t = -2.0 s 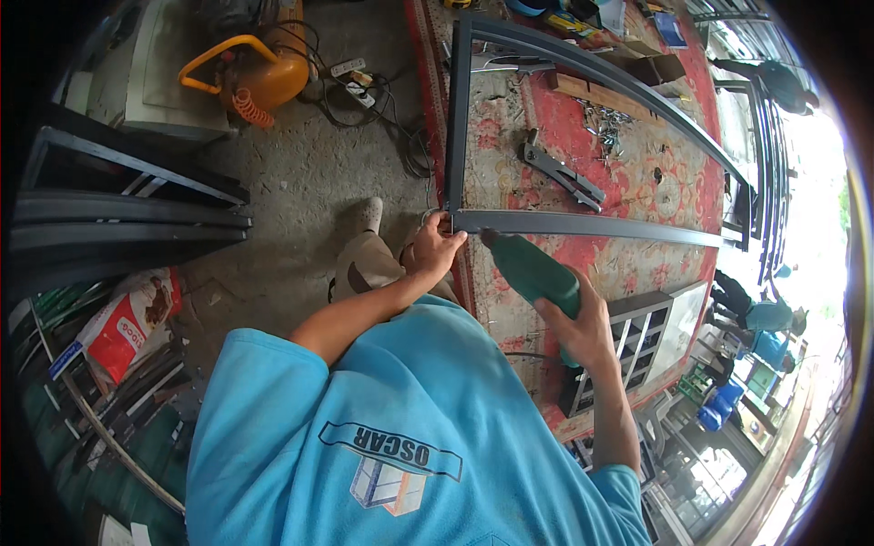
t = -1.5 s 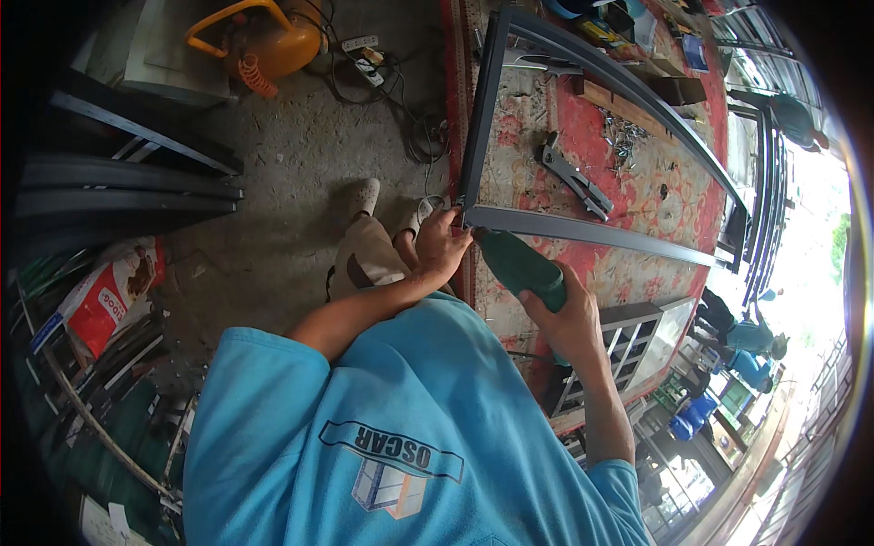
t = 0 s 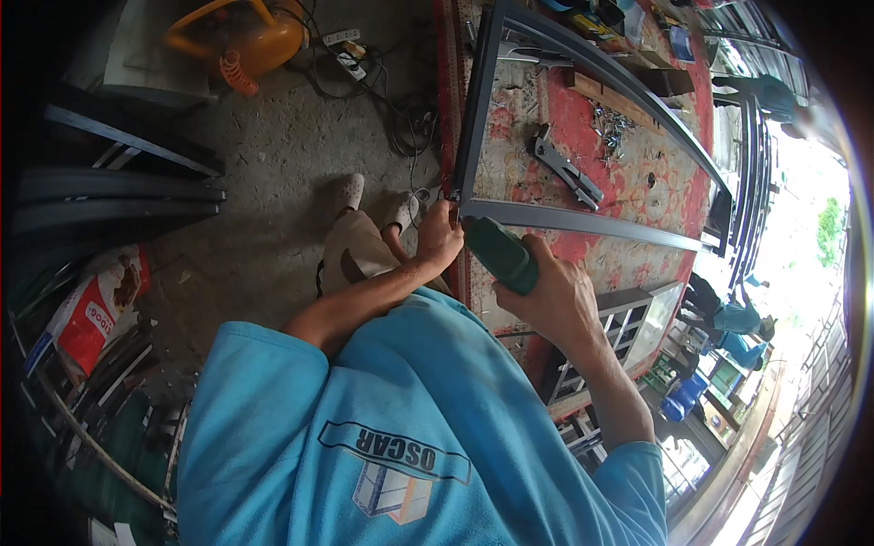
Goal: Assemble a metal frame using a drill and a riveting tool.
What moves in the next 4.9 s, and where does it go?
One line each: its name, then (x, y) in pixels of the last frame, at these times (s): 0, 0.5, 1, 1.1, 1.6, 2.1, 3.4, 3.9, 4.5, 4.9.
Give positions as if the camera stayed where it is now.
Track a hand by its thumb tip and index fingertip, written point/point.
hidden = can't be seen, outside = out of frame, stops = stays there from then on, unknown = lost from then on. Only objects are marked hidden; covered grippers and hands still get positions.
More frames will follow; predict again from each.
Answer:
green electric drill: (501, 255) (501, 256) (487, 232) (491, 230) (490, 227) (528, 267) (550, 318) stops
dark hand rivet tool: (565, 169) (565, 169) (565, 169) (565, 169) (565, 169) (565, 169) (565, 169) (557, 166) (450, 379) (431, 398)
long dark grey metal bar: (594, 222) (591, 223) (612, 221) (610, 220) (603, 218) (601, 218) (607, 211) stops
left hand: (459, 221)/(454, 207) (462, 217)/(458, 205) (447, 217)/(443, 202) (447, 219)/(443, 202) (450, 218)/(442, 204) (440, 209)/(431, 193) (394, 208)/(390, 194) (421, 204)/(416, 189) (559, 157)/(562, 143) (578, 146)/(576, 139)
right hand: (505, 287)/(528, 247) (505, 290)/(526, 249) (488, 266)/(510, 244) (489, 264)/(510, 244) (487, 260)/(505, 240) (529, 308)/(546, 276) (526, 277)/(551, 270) (552, 179)/(559, 162) (439, 409)/(443, 402) (419, 429)/(426, 413)

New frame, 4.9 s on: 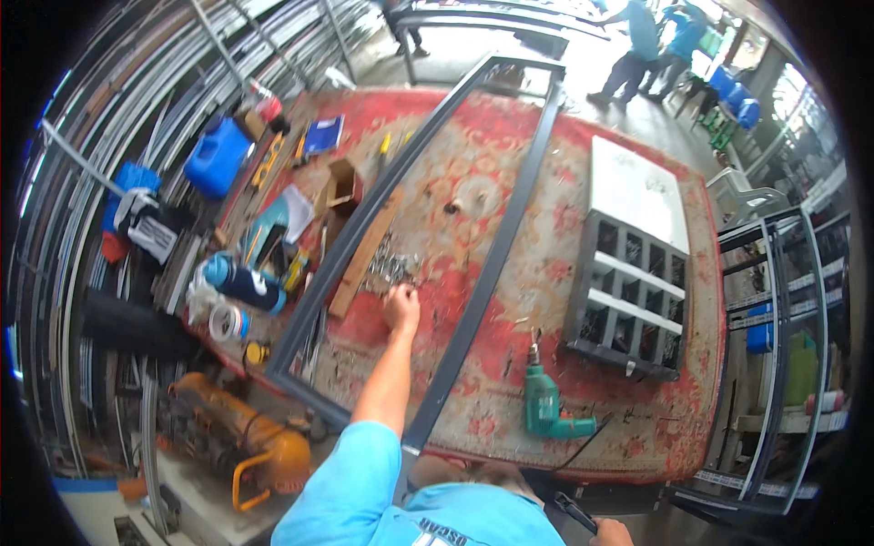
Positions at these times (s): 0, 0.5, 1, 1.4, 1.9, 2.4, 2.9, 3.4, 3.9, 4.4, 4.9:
dark hand rivet tool: (576, 513) (485, 428) (426, 453) (429, 443) (439, 446) (435, 460) (441, 433) (448, 422) (452, 440) stops
left hand: (419, 289)/(414, 289) (411, 368)/(413, 367) (359, 442)/(363, 442) (354, 424)/(357, 424) (353, 422)/(358, 421) (352, 423)/(357, 418) (361, 416)/(369, 416) (372, 414)/(382, 411) (436, 445)/(431, 437) (442, 440)/(439, 429) (443, 439)/(442, 428)
right hand: (594, 537)/(593, 519) (526, 451)/(505, 422) (469, 459)/(439, 437) (476, 465)/(443, 435) (482, 468)/(448, 438) (468, 482)/(439, 451) (495, 464)/(452, 444) (482, 450)/(454, 431) (458, 437)/(472, 429) (453, 434)/(469, 425) (467, 448)/(480, 426)

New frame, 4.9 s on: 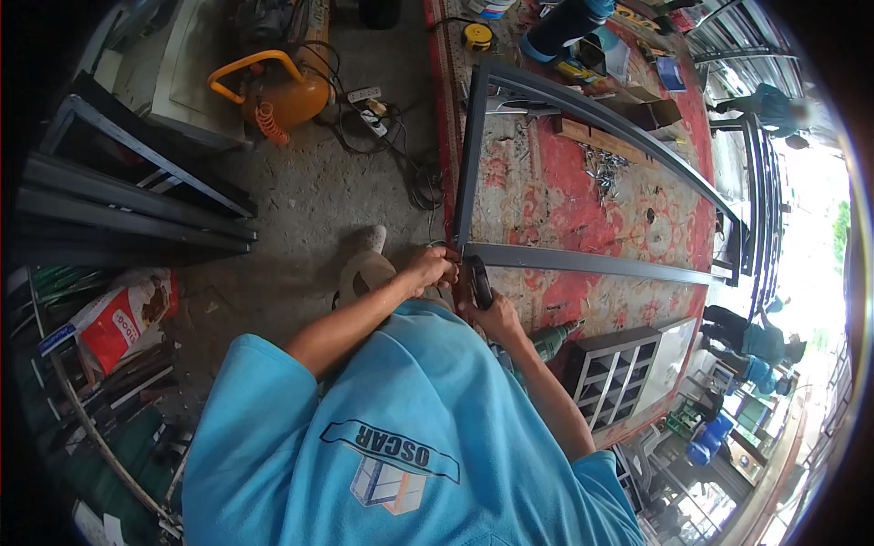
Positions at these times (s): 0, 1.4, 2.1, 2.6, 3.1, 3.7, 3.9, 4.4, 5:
dark hand rivet tool: (478, 284) (473, 285) (478, 287) (475, 290) (562, 262) (601, 206) (623, 228) stops
left hand: (455, 268)/(459, 260) (437, 255)/(444, 256) (439, 254)/(446, 255) (443, 264)/(447, 264) (456, 263)/(449, 264) (405, 201)/(404, 203) (453, 158)/(444, 162) (458, 176)/(451, 149) (460, 236)/(447, 204)
right hand: (464, 300)/(482, 297) (452, 292)/(462, 294) (456, 298)/(468, 291) (453, 300)/(464, 297) (544, 248)/(543, 251) (544, 208)/(553, 201) (521, 235)/(530, 222) (612, 185)/(595, 177) (643, 131)/(630, 142)

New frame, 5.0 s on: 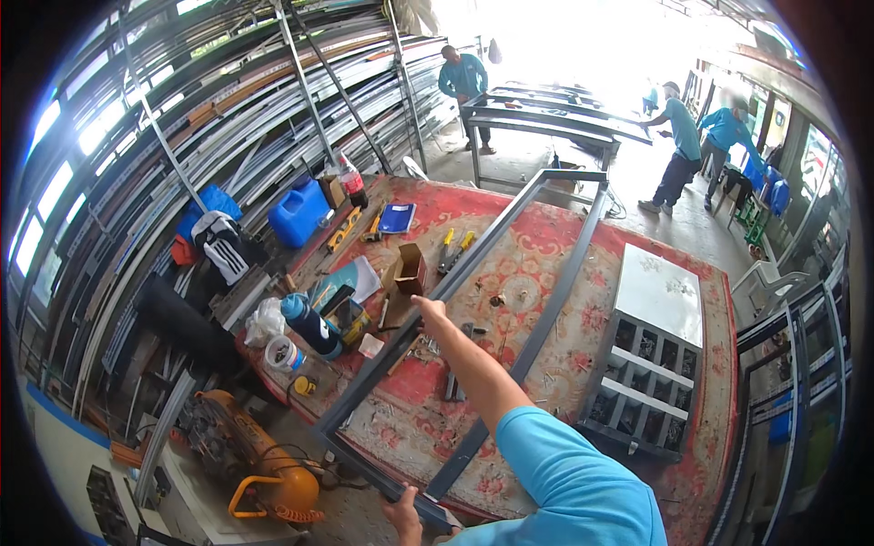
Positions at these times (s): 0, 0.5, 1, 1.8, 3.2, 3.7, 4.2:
dark grey three-sided metal frame: (430, 303) (408, 302) (450, 278) (468, 277) (473, 278) stops
left hand: (411, 488)/(390, 480) (400, 497)/(375, 491) (410, 499)/(386, 482) (418, 498)/(397, 478) (415, 491)/(396, 473) (418, 492)/(401, 476) (421, 495)/(403, 477)
right hand: (407, 297)/(423, 304) (385, 303)/(407, 300) (429, 284)/(448, 265) (468, 277)/(477, 261) (481, 279)/(489, 260) (484, 280)/(492, 261) (486, 283)/(493, 265)

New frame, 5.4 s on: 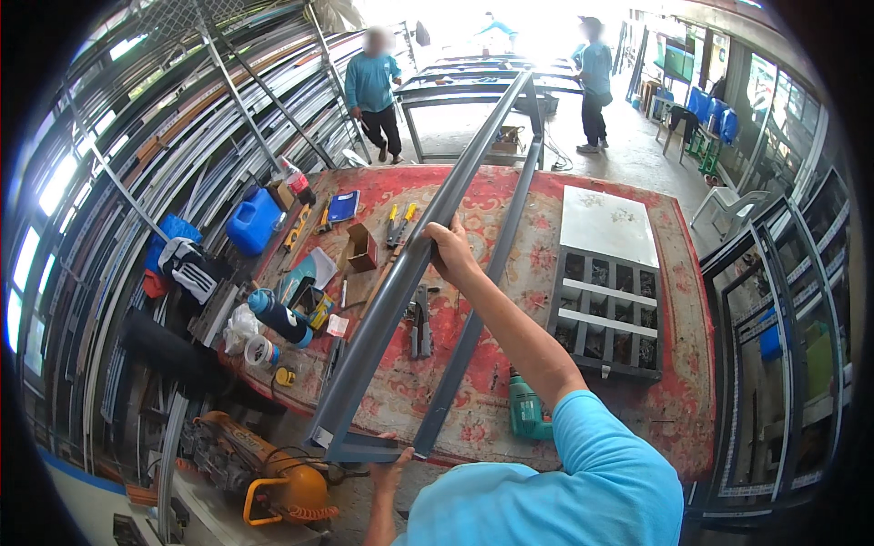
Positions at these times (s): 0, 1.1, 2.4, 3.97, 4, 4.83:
dark grey three-sided metal frame: (427, 232) (447, 240) (441, 288) (467, 336) (466, 336) (474, 331)
left hand: (412, 449)/(393, 437) (409, 457)/(387, 444) (431, 463)/(423, 459) (436, 468)/(423, 458) (436, 471)/(423, 461) (414, 539)/(399, 528)
right hand: (426, 226)/(432, 213) (442, 238)/(446, 220) (452, 230)/(458, 218) (421, 450)/(416, 446) (421, 450)/(416, 445) (447, 421)/(438, 415)

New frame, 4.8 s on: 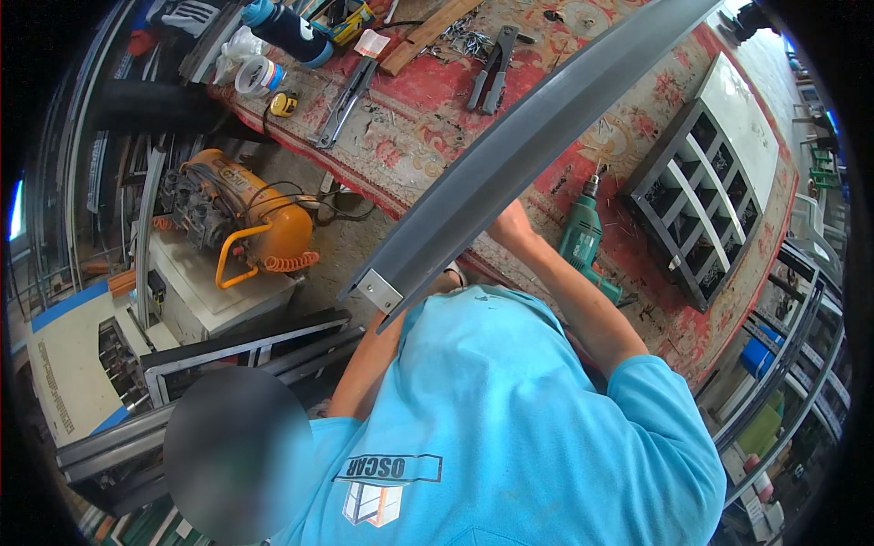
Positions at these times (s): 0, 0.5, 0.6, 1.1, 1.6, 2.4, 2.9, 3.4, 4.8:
dark grey three-sided metal frame: (560, 112) (544, 97) (552, 113) (658, 130) (661, 107) (635, 100) (641, 115) (598, 173) (567, 214)
long dark grey metal bar: hidden hidden hidden (554, 90) (551, 90) (563, 103) (559, 99) (560, 115) hidden
left hand: (392, 347)/(379, 330) (448, 249)/(436, 227) (455, 248)/(443, 226) (457, 249)/(439, 224) (461, 250)/(443, 224) (457, 248)/(431, 215) (455, 247)/(436, 220) (451, 250)/(438, 233) (424, 263)/(412, 249)
right hand: (479, 205)/(470, 192) (478, 231)/(472, 211) (456, 244)/(445, 222) (452, 242)/(441, 221) (466, 240)/(446, 219) (459, 234)/(438, 213) (459, 227)/(446, 194) (563, 265)/(608, 227) (520, 203)/(520, 195)

